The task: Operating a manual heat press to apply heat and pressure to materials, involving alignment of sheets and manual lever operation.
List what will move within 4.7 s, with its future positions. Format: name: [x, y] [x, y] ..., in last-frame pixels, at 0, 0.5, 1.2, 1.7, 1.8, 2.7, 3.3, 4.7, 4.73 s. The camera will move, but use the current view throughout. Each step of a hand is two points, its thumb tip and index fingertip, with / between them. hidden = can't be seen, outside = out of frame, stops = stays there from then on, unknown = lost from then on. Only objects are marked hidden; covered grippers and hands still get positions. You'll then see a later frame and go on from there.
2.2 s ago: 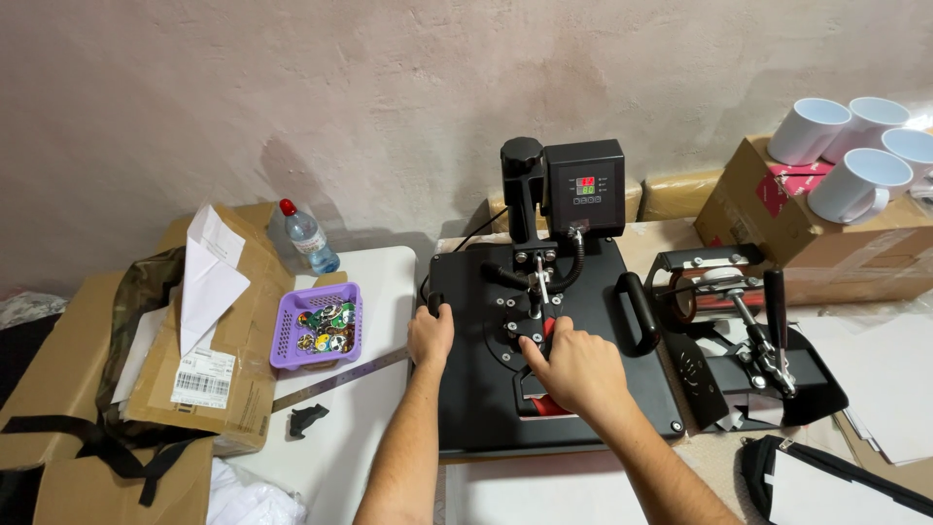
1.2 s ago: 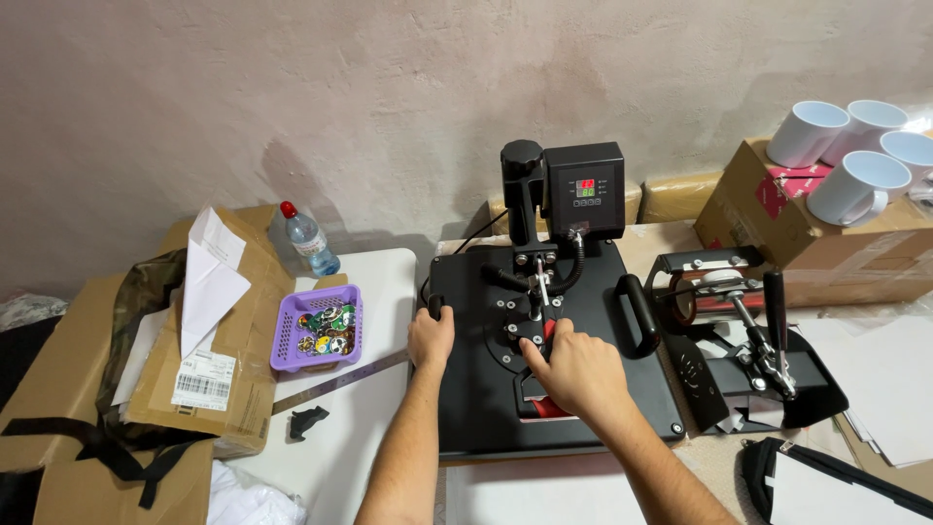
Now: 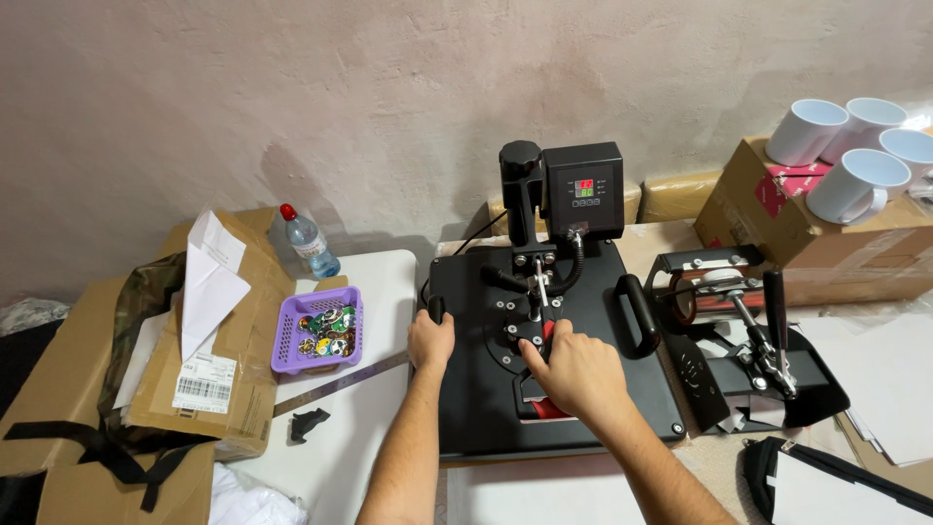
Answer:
left hand: [445, 316]/[429, 318] [446, 320]/[430, 319] [446, 322]/[429, 319] [444, 315]/[429, 318] [444, 312]/[430, 318] [447, 317]/[435, 323] [446, 318]/[427, 299] [442, 309]/[421, 292] [442, 309]/[420, 292]
right hand: [524, 340]/[563, 353] [524, 341]/[562, 353] [524, 341]/[561, 353] [524, 341]/[561, 353] [524, 341]/[561, 353] [527, 415]/[543, 362] [567, 394]/[547, 351] [518, 138]/[537, 142] [518, 138]/[535, 140]

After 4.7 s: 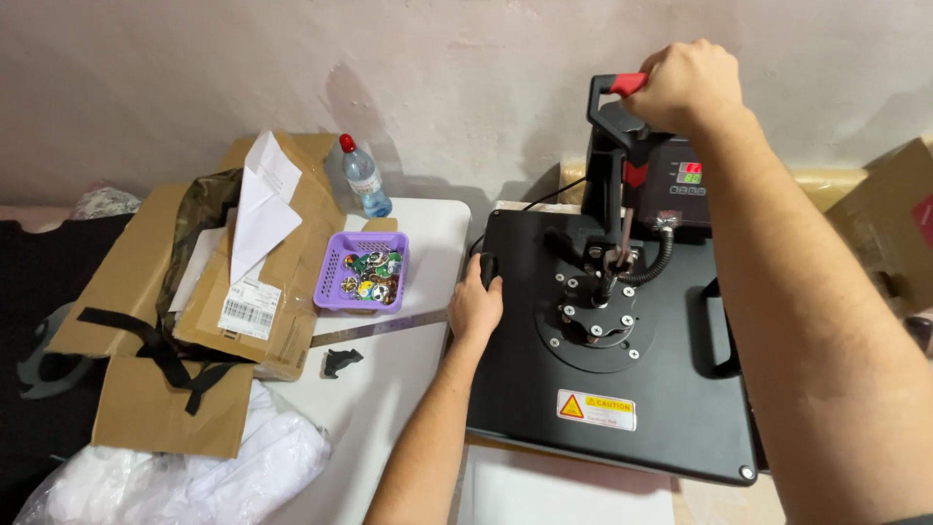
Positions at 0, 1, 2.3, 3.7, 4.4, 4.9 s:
black swing-away heat press: [602, 314] [548, 298] [483, 212] stops
brown Teflon sheet: hidden [680, 435] [680, 435] [593, 364] [592, 377] [605, 446]
left hand: [496, 279]/[476, 255] [469, 231]/[441, 225] [461, 296]/[438, 268] [470, 329]/[459, 332] [461, 333]/[460, 334] [414, 426]/[407, 443]
right hand: [630, 97]/[650, 103] [637, 394]/[683, 305] [561, 351]/[557, 320] [713, 336]/[714, 337] [729, 347]/[724, 347] [802, 409]/[799, 423]

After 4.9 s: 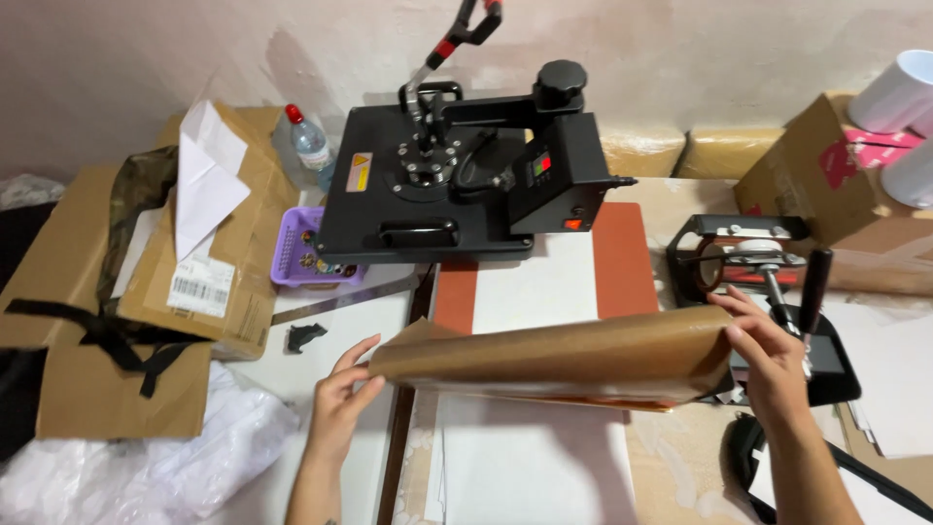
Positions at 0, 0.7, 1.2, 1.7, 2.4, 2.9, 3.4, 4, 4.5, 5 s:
brown Teflon sheet: [551, 357] [202, 517] [247, 499] [285, 455] stops
white sheet: [536, 284] [536, 284] [536, 284] [528, 310] [495, 306] [477, 349] [508, 500] [530, 459] stops
left hand: [382, 378]/[376, 395] outside [343, 506]/[323, 478] [359, 477]/[352, 453] [423, 318]/[424, 325] [435, 423]/[434, 427] [369, 427]/[409, 431] [437, 462]/[431, 440] [779, 493]/[778, 473] [915, 412]/[885, 366]
right hand: [726, 327]/[724, 340] [310, 351]/[300, 324] [337, 407]/[329, 363] [593, 331]/[601, 323] [561, 313]/[567, 314] [518, 434]/[517, 440] [584, 499]/[604, 505] [647, 462]/[657, 449] [928, 479]/[919, 477] [917, 459]/[907, 461]

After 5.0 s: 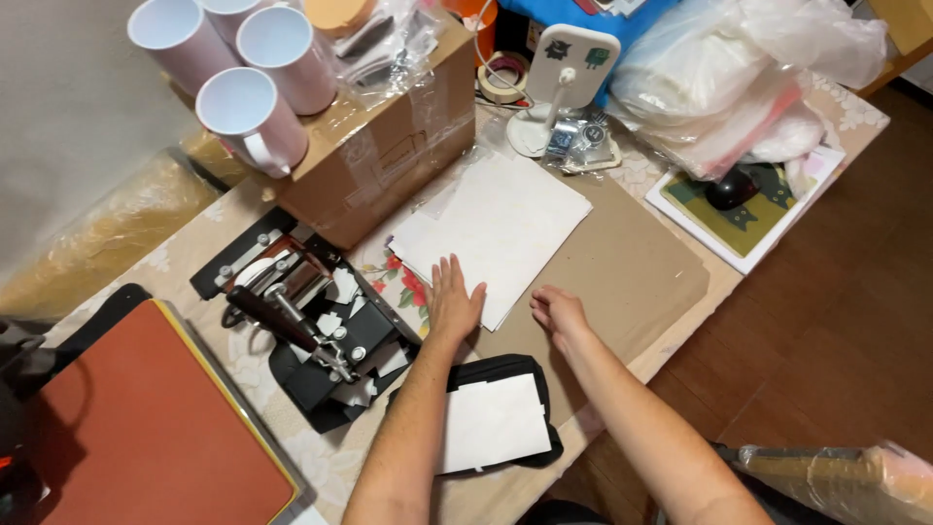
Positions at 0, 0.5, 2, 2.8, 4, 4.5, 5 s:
white sheet: [496, 233] [515, 228] outside [95, 521] [65, 480] stops
left hand: [485, 287]/[454, 259] [506, 287]/[467, 268] outside outside outside outside outside
right hand: [537, 291]/[542, 289] [530, 267]/[536, 273] [235, 519]/[248, 516] [141, 477]/[167, 444] outside outside outside

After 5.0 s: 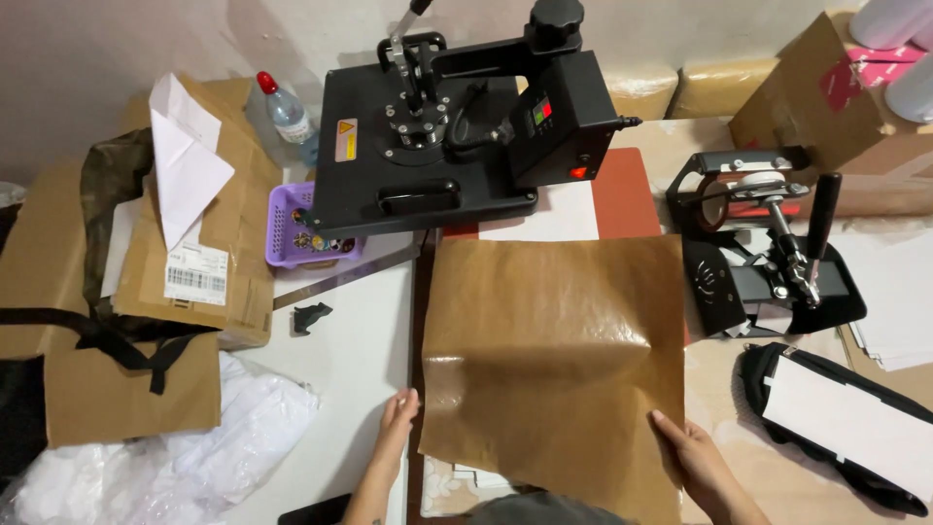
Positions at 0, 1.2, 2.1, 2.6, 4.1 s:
black swing-away heat press: [430, 139] [430, 139] [430, 139] [429, 135] [533, 228]
brown Teflon sheet: [554, 365] [550, 284] [554, 275] [544, 295] [544, 295]
left hand: [413, 392]/[412, 389] [430, 336]/[429, 344] [441, 338]/[432, 345] [408, 218]/[388, 180] [462, 207]/[453, 198]
right hand: [654, 415]/[647, 430] [660, 321]/[677, 309] [673, 323]/[688, 316] [633, 316]/[643, 294] [634, 259]/[662, 207]

